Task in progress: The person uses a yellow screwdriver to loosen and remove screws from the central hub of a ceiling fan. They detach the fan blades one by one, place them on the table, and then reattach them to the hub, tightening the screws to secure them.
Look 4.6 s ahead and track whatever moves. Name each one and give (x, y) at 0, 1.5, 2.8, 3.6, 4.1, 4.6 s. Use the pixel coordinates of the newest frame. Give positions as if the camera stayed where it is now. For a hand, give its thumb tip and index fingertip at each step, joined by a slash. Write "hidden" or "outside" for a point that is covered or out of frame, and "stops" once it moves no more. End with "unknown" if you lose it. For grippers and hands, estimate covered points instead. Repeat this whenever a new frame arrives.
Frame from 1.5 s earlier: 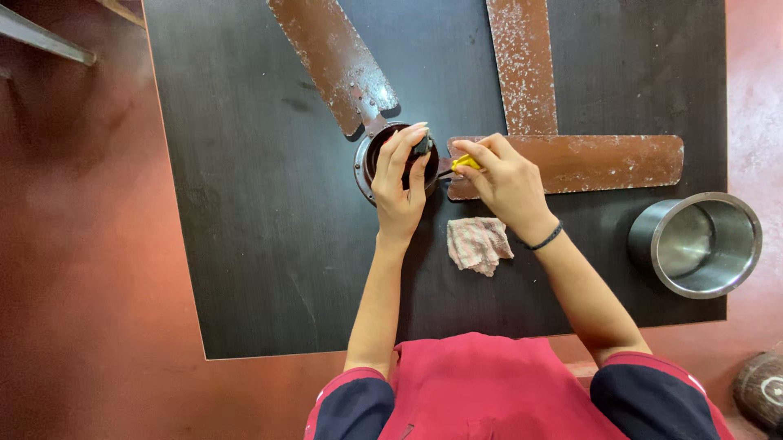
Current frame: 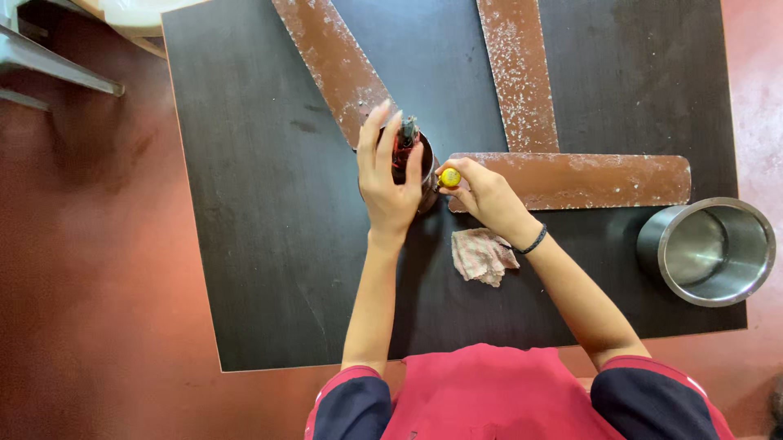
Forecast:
yellow-handled screwdriver: (448, 178) (455, 186) (467, 176) (462, 174) (460, 167) (455, 167)
brown ceiling fan motor with two blades: (401, 171) (401, 170) (399, 169) (390, 167) stops
right hand: (450, 186)/(447, 162) (445, 201)/(441, 172) (462, 184)/(465, 166) (456, 182)/(460, 162) (451, 172)/(462, 153) (443, 170)/(456, 154)

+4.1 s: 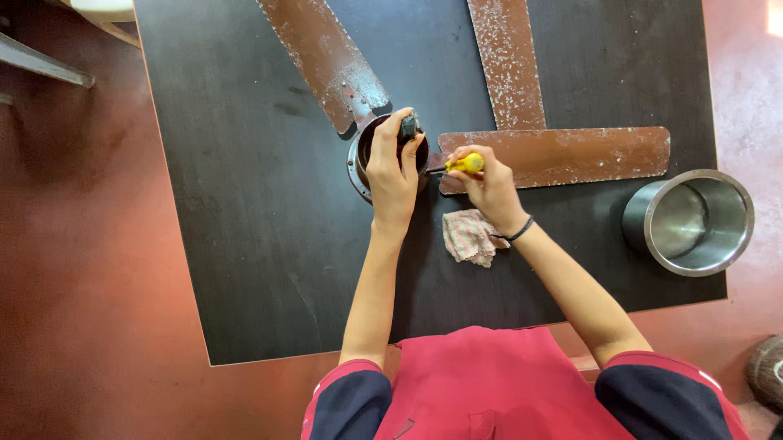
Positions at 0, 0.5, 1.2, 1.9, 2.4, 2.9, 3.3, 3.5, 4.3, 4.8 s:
yellow-handled screwdriver: (461, 165) (456, 164) (504, 192) (487, 225) (488, 227) (483, 232) stops
left hand: (417, 132)/(405, 111) (415, 135)/(405, 114) (396, 149)/(383, 126) (396, 150)/(376, 135) (390, 150)/(365, 131) (368, 161)/(362, 132) (371, 156)/(362, 132) (376, 156)/(363, 133) (380, 171)/(351, 152) (373, 168)/(340, 154)
right hand: (452, 170)/(463, 150) (444, 168)/(457, 152) (534, 182)/(551, 170) (518, 215)/(529, 214) (515, 212)/(525, 206) (502, 224)/(513, 212) (480, 221)/(488, 207) (476, 221)/(483, 208) (466, 225)/(471, 215) (466, 218)/(469, 206)

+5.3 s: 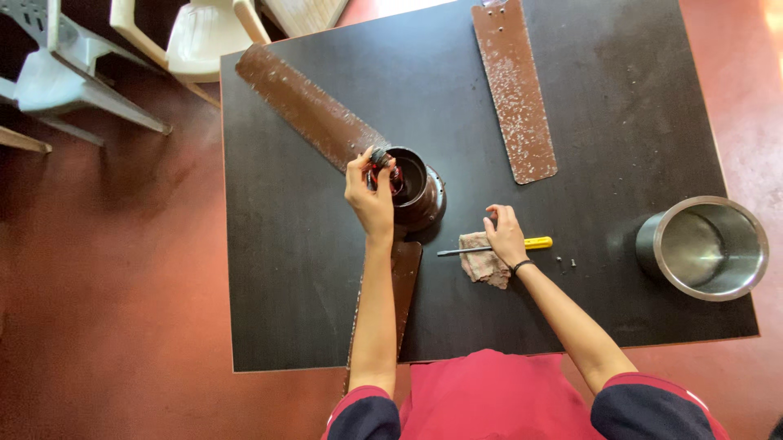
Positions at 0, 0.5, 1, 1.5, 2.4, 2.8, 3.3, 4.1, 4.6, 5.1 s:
brown ceiling fan motor with two blades: (407, 191) (404, 194) (381, 203) stops
single brown fan blade: (514, 90) (509, 75) (498, 55) (495, 30) (500, 48) (512, 64) (527, 125) (588, 132) (546, 137) (526, 158)
left hand: (389, 160)/(373, 148) (380, 161)/(362, 147) (405, 187)/(361, 202) (484, 168)/(484, 160) (510, 192)/(499, 183) (517, 206)/(506, 193) (493, 155)/(481, 149) (472, 178)/(464, 176) (462, 180)/(459, 178) (463, 195)/(461, 192)
right hand: (486, 218)/(490, 209) (508, 173)/(527, 159) (490, 152)/(540, 121) (491, 151)/(539, 114) (491, 145)/(543, 112) (491, 165)/(548, 116) (539, 201)/(563, 129) (581, 138)/(568, 127) (546, 169)/(545, 166) (508, 187)/(509, 185)

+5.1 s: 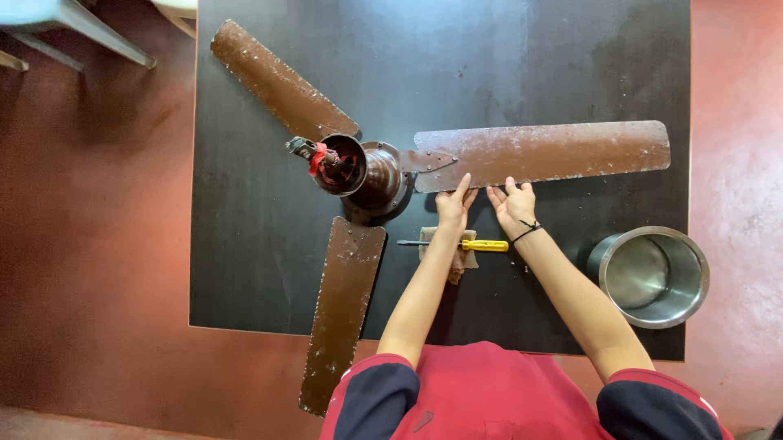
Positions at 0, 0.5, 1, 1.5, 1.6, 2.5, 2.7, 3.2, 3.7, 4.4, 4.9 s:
brown ceiling fan motor with two blades: (367, 178) (367, 173) (373, 167) (377, 164) stops
left hand: (465, 178)/(463, 174) (379, 164)/(342, 171) (380, 173)/(370, 174) (385, 172)/(373, 170) stops

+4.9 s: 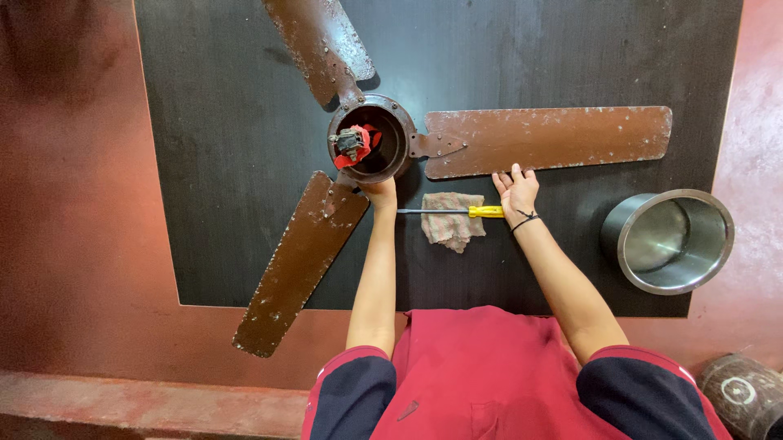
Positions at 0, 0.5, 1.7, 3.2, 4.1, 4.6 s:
small metal screw: hidden hidden hidden hidden (539, 232) (500, 187)
left hand: (384, 155)/(363, 148) (382, 156)/(364, 148) (382, 156)/(359, 148) (384, 152)/(356, 146) (372, 142)/(354, 136) (374, 143)/(356, 139)
right hand: (516, 163)/(517, 162) (516, 163)/(515, 161) (518, 163)/(516, 161) (518, 164)/(512, 163) (535, 238)/(544, 229) (503, 190)/(501, 184)

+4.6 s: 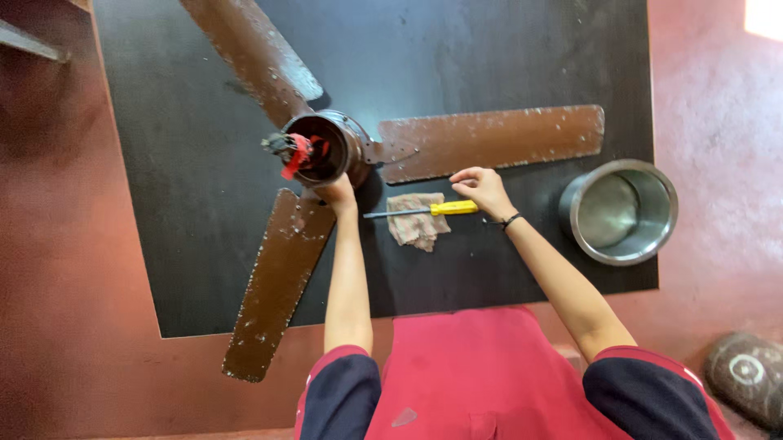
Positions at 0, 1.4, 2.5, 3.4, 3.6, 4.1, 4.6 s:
left hand: (331, 157)/(314, 154) (360, 170)/(346, 167) (356, 164)/(339, 157) (353, 164)/(338, 157) (351, 164)/(336, 158) (350, 162)/(336, 155) (348, 160)/(332, 152)
right hand: (457, 185)/(455, 179) (374, 136)/(370, 135) (378, 142)/(373, 139) (376, 140)/(371, 135) (371, 141)/(366, 129) stops

